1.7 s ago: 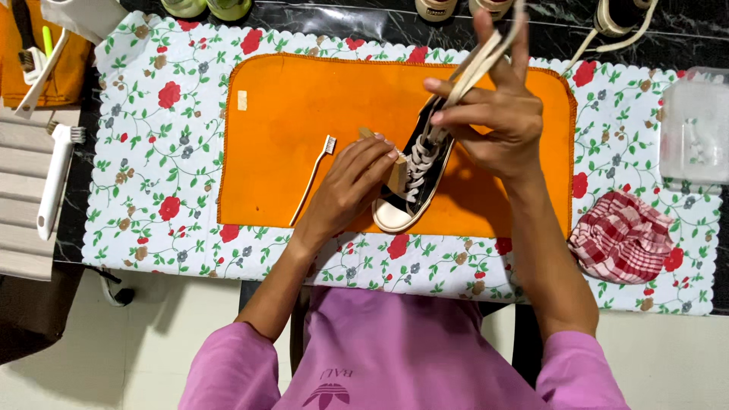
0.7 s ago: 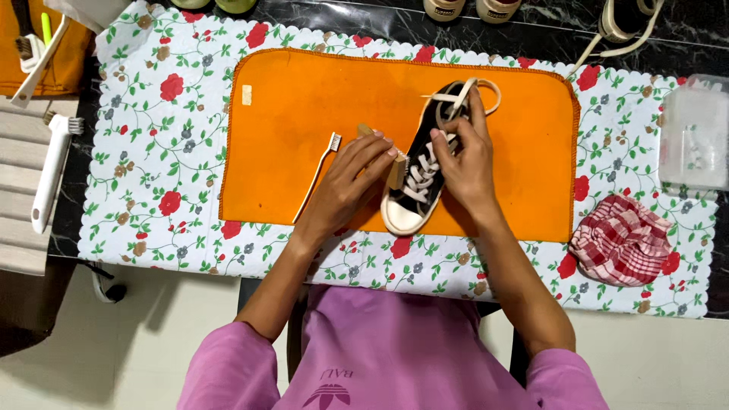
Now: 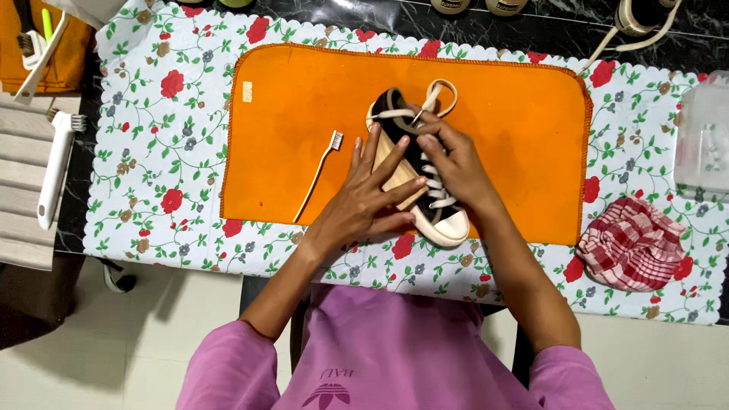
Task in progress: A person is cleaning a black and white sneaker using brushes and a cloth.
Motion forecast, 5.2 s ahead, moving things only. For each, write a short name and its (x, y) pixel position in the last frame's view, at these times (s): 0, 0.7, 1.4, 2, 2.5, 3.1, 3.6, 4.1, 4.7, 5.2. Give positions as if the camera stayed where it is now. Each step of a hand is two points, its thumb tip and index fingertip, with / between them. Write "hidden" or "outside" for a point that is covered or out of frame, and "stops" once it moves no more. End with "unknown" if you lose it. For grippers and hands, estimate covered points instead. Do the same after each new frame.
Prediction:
black and white lace-up sneaker: (421, 169) (439, 163) (438, 169) stops
wooden shoe brush: (395, 170) (421, 173) (419, 181) (426, 188) (425, 186) (419, 173) (425, 175) (413, 167) (409, 165) (411, 173)
left hand: (413, 210)/(429, 183) (442, 211)/(447, 171) (434, 221)/(418, 151) (440, 220)/(435, 152) (434, 212)/(431, 149) (434, 202)/(425, 138) (437, 202)/(433, 142) (422, 197)/(423, 132) (413, 193)/(422, 128) (421, 206)/(418, 143)
right hand: (420, 137)/(413, 133) (442, 144)/(437, 145) (433, 142)/(422, 134) (437, 141)/(427, 137) stops

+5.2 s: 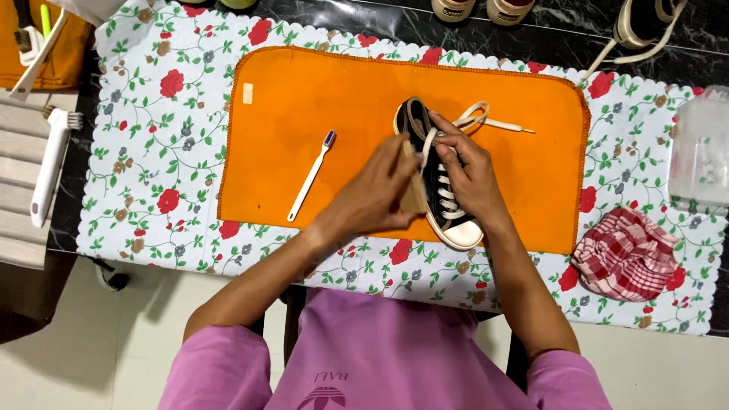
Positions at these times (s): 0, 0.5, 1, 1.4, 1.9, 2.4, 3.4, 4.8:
wooden shoe brush: (411, 178) (406, 163) (399, 148) (392, 109) (392, 101) (395, 111) (415, 164) (427, 201)
left hand: (420, 210)/(419, 148) (418, 197)/(413, 129) (409, 185)/(406, 115) (406, 158)/(400, 76) (405, 147)/(400, 63) (410, 156)/(399, 82) (424, 202)/(432, 134) (430, 233)/(446, 172)
right hand: (438, 147)/(430, 147) (439, 147)/(428, 147) (439, 146)/(428, 143) (441, 146)/(431, 142) (439, 147)/(429, 142) (438, 146)/(428, 144) (435, 146)/(428, 144) (448, 175)/(439, 146)

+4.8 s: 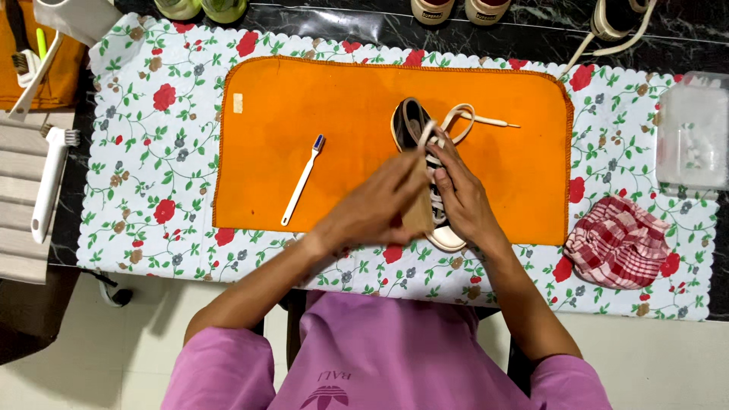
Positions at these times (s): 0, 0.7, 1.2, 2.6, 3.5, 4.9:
wooden shoe brush: (418, 198) (415, 163) (414, 164) (419, 210) (413, 189) (409, 182)
left hand: (423, 231)/(434, 169) (419, 203)/(429, 139) (422, 204)/(432, 139) (424, 245)/(441, 186) (422, 224)/(429, 157) (421, 224)/(418, 157)

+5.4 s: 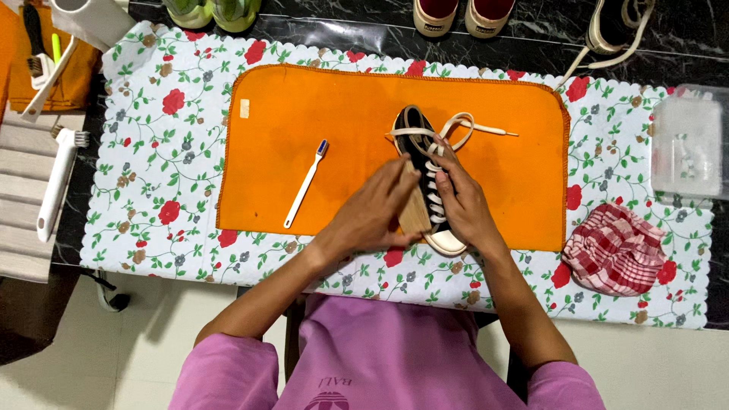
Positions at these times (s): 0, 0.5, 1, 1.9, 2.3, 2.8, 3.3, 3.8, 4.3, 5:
wooden shoe brush: (412, 200) (410, 197) (416, 204) (418, 201) (408, 163) (420, 179) (418, 168) (408, 142) (403, 130) (408, 154)
left hand: (423, 241)/(424, 175) (417, 236)/(420, 171) (422, 242)/(432, 179) (424, 238)/(433, 173) (420, 203)/(421, 138) (424, 210)/(435, 151) (420, 201)/(432, 143) (412, 181)/(419, 120) (409, 172)/(412, 102) (419, 193)/(421, 119)

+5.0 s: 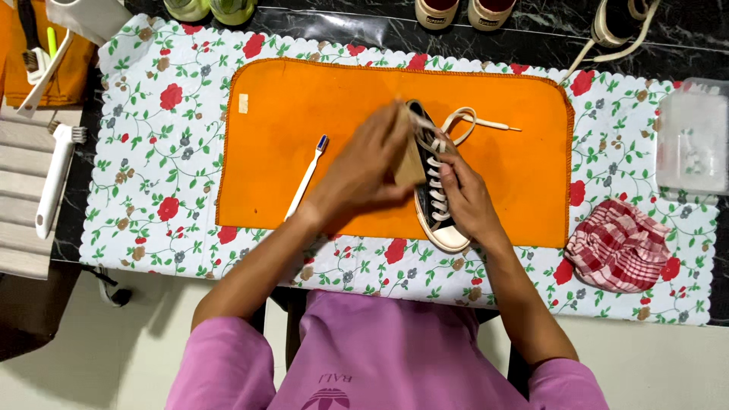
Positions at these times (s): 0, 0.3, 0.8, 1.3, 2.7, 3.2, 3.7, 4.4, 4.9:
wooden shoe brush: (409, 150) (419, 204) (423, 212) (388, 126) (400, 132) (393, 107) (398, 116) (394, 138) (400, 144)
left hand: (420, 189)/(422, 115) (429, 241)/(438, 176) (432, 245)/(435, 184) (403, 169)/(391, 99) (410, 173)/(410, 96) (412, 150)/(396, 73) (417, 156)/(399, 80) (406, 177)/(405, 105) (405, 184)/(409, 112)

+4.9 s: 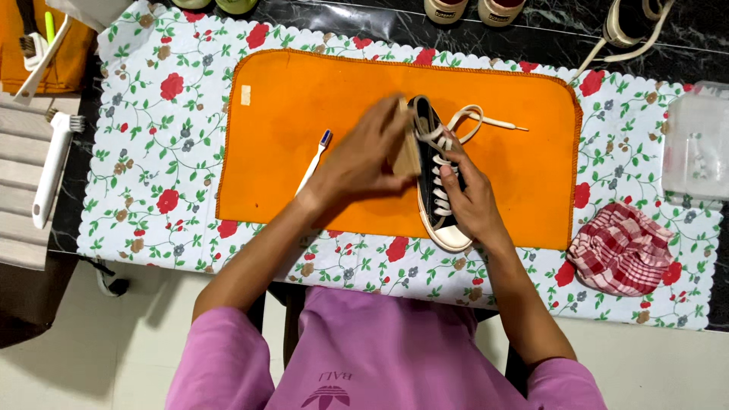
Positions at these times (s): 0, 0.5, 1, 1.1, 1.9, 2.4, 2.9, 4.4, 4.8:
black and white lace-up sneaker: (439, 174) (439, 174) (438, 175) (437, 174) (435, 173) (438, 172) (438, 173) (447, 165) (475, 149)
wooden shoe brush: (406, 141) (422, 166) (415, 163) (405, 146) (422, 199) (427, 213) (424, 213) (409, 192) (409, 194)
left hand: (409, 182)/(416, 109) (423, 204)/(447, 136) (415, 202)/(432, 136) (410, 189)/(420, 119) (426, 231)/(438, 170) (433, 245)/(440, 184) (435, 247)/(434, 183) (424, 233)/(409, 162) (422, 233)/(409, 161)
right hand: (442, 167)/(438, 155) (442, 164)/(438, 151) (441, 165)/(433, 153) (440, 169)/(437, 153) (438, 178)/(447, 139) (446, 186)/(448, 154) (448, 182)/(445, 159) (463, 145)/(462, 145) (504, 139)/(498, 146)

